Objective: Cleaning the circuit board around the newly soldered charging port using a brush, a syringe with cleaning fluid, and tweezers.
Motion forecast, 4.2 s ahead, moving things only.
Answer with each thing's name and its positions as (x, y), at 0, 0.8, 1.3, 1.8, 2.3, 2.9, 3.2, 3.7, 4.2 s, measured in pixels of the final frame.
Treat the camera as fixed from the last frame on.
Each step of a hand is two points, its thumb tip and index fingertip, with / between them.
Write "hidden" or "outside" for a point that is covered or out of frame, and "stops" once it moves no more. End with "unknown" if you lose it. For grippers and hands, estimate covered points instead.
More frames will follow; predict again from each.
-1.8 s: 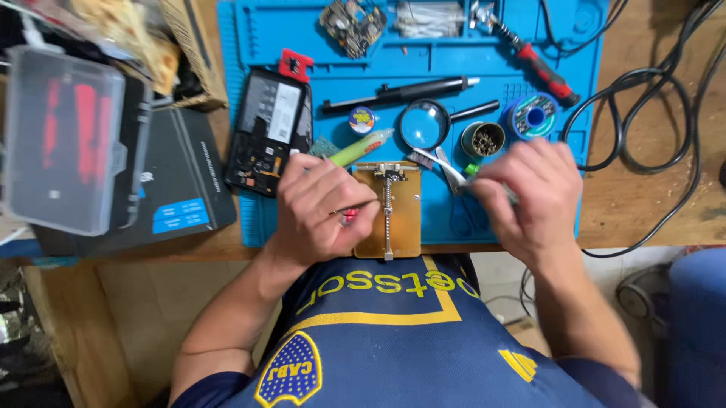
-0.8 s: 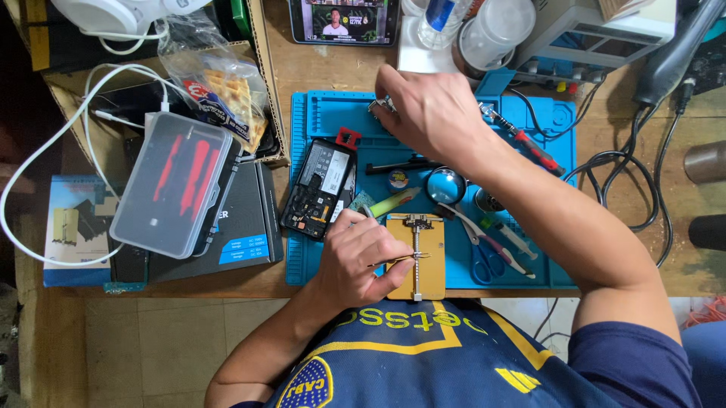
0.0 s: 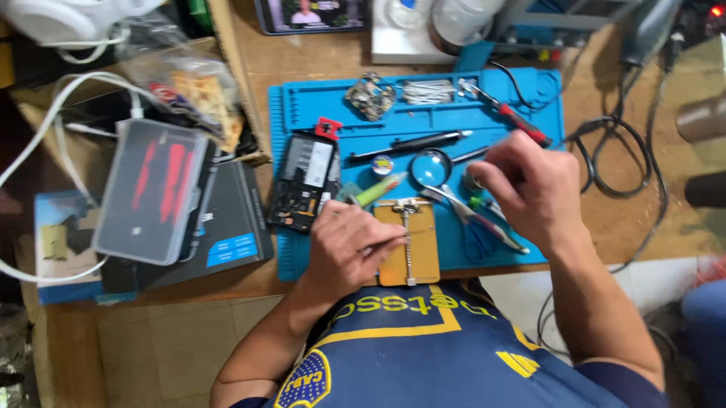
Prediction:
black curved tweezers: (388, 243) (375, 227) (376, 226) (375, 227) (371, 227) (375, 228) (375, 229) (373, 226) (380, 221)
clear syringe with needle: (495, 209) (495, 209) (510, 213) (508, 218) (468, 210) (467, 215) (468, 214) (468, 217) (529, 203)
left hand: (405, 240)/(405, 234) (381, 220)/(385, 223) (385, 220)/(390, 220) (384, 220)/(391, 220) (383, 219)/(390, 219) (384, 219)/(392, 218) (387, 219)/(392, 218) (381, 217)/(390, 215) (390, 214)/(395, 212)
right hand: (470, 167)/(485, 163) (494, 226)/(519, 215) (514, 216)/(529, 223) (524, 226)/(540, 215) (484, 218)/(494, 213) (478, 218)/(490, 216) (481, 217)/(493, 215) (477, 221)/(489, 217) (526, 216)/(548, 225)

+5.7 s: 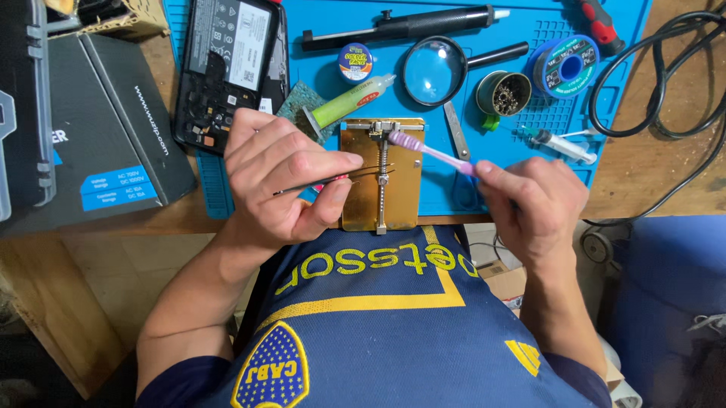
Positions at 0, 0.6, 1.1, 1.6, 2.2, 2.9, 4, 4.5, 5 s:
black curved tweezers: (329, 180) (328, 181) (325, 180) (325, 179) (324, 193) (319, 208) hidden hidden hidden
pink and white toothbrush: (454, 162) (458, 163) (448, 169) (453, 169) (567, 155) (528, 162) (539, 179) (539, 179) (524, 162)
red desoldering wick spool: (329, 184) (329, 184) (329, 184) (329, 184) (329, 184) (329, 184) (319, 177) (322, 168) (331, 174)
left hand: (342, 174)/(359, 162) (343, 175)/(360, 162) (343, 179)/(358, 160) (342, 178)/(357, 160) (354, 178)/(358, 159) (327, 192)/(327, 178) (314, 189)/(286, 197) (319, 196)/(319, 179) (349, 121)/(331, 95)
right hand: (486, 172)/(482, 167) (484, 174)/(487, 168) (470, 177)/(476, 174) (476, 179)/(484, 176) (569, 167)/(586, 171) (537, 165)/(569, 160) (335, 192)/(350, 191) (340, 187)/(346, 179) (535, 161)/(531, 171)

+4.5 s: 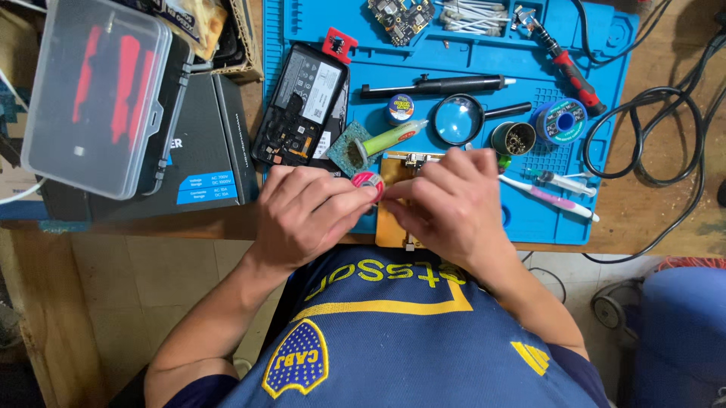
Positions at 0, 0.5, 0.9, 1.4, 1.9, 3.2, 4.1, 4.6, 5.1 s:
pink and white toothbrush: (544, 197) (532, 189) (551, 195) stops
yellow-green flux syringe: (391, 137) (392, 140) (393, 142) (425, 168) (434, 182) (465, 212) (451, 219) (463, 246) (488, 238)
small green cap: (504, 162) (504, 162) (504, 162) (510, 161) (516, 180) (518, 216) (507, 221) (533, 270) (526, 278)
left hand: (371, 202)/(373, 188) (394, 150)/(383, 129) (399, 139)/(386, 135) (433, 169)/(420, 155) (437, 188)/(421, 168) (457, 222)/(449, 197) (459, 242)/(450, 208) (463, 267)/(458, 228) (484, 255)/(494, 229)
right hand: (385, 199)/(391, 192) (542, 190)/(539, 199) (609, 205)/(605, 215) (525, 155)/(519, 158) (507, 183)/(527, 170) (502, 230)/(528, 212) (490, 238)/(512, 224) (544, 303)/(486, 208) (526, 298)/(495, 165)

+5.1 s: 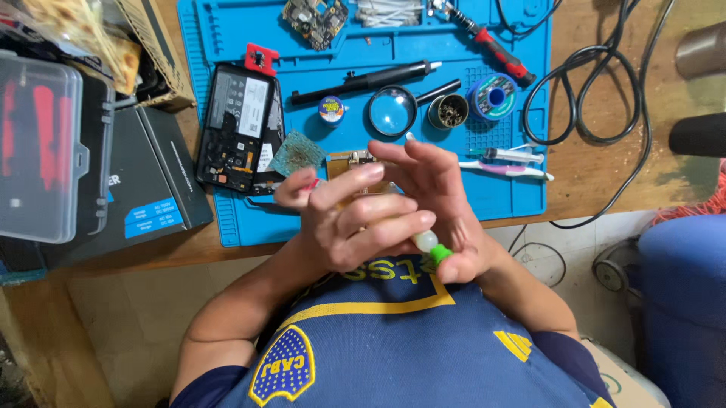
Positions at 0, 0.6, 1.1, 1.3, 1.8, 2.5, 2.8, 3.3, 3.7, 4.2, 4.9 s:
yellow-green flux syringe: (411, 222) (385, 212) (433, 182) (429, 186) (427, 188) (373, 233) (382, 170) (391, 51) (385, 48) stops
small green cap: (440, 255) (413, 255) (491, 189) (483, 204) (409, 239) (339, 247) (348, 180) (350, 56) stops
left hand: (418, 239)/(423, 212) (406, 233)/(396, 220) (374, 244)/(346, 226) (377, 244)/(354, 225) (407, 205)/(409, 204) (376, 248)/(370, 219) (358, 262)/(301, 212) (287, 253)/(354, 243) (337, 215)/(348, 193) (370, 206)/(343, 179) (386, 246)/(341, 162)
right hand: (447, 275)/(406, 151) (422, 285)/(380, 141) (509, 180)/(398, 115) (493, 202)/(401, 128) (393, 257)/(470, 146) (403, 252)/(383, 202) (400, 170)/(414, 144) (410, 50)/(420, 33) (392, 174)/(427, 163) (349, 199)/(375, 190) (357, 182)/(369, 194)

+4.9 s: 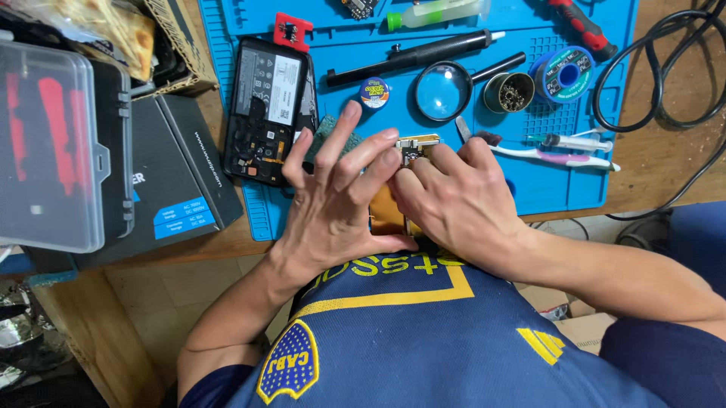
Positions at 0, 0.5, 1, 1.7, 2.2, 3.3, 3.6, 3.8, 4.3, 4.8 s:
green scouring sponge: (330, 138) (330, 138) (330, 138) (330, 138) (355, 151) (417, 201) (423, 216) (428, 209) stops
left hand: (433, 243)/(394, 156) (432, 252)/(410, 165) (427, 180)/(410, 194) (331, 129)/(334, 134) (337, 117)/(354, 125) (416, 175)/(416, 172) (411, 169)/(403, 193) (415, 177)/(394, 191) (407, 174)/(389, 196) (408, 172)/(396, 197)
right hand: (402, 173)/(416, 187) (391, 185)/(405, 179) (466, 199)/(485, 206) (474, 195)/(487, 205) (500, 205)/(500, 213) (582, 196)/(565, 200) (574, 190)/(559, 200) (572, 191)/(557, 201) (566, 186)/(557, 202) (560, 182)/(555, 199)

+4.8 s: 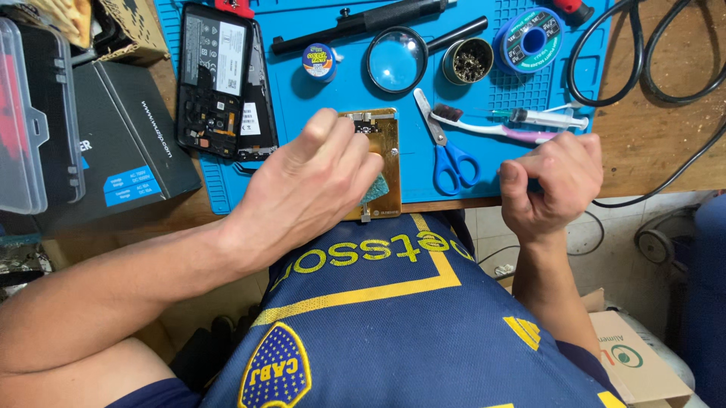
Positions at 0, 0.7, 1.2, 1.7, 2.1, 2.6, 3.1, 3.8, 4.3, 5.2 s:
green scouring sponge: (374, 189) (372, 191) (379, 189) (382, 193) (331, 128) (268, 74) stops
small charging port circuit board: (368, 127) (368, 127) (368, 127) (368, 127) (368, 127) (368, 127) (367, 136) (383, 172) (371, 210) (375, 217)
left hand: (349, 150)/(338, 176) (347, 152)/(342, 178) (347, 152)/(340, 180) (368, 154)/(348, 187) (295, 107)/(285, 146) (368, 192)/(335, 116) (372, 189)/(331, 123) (354, 173)/(361, 147) (347, 215)/(342, 197) (327, 213)/(349, 232)
right hand: (510, 163)/(514, 183) (511, 159)/(514, 180) (508, 160)/(511, 182) (504, 158)/(507, 178) (510, 158)/(511, 178) (364, 146)/(392, 131) (367, 136)/(386, 134) (380, 183)/(397, 182) (389, 211)/(398, 212) (395, 215)/(401, 193)

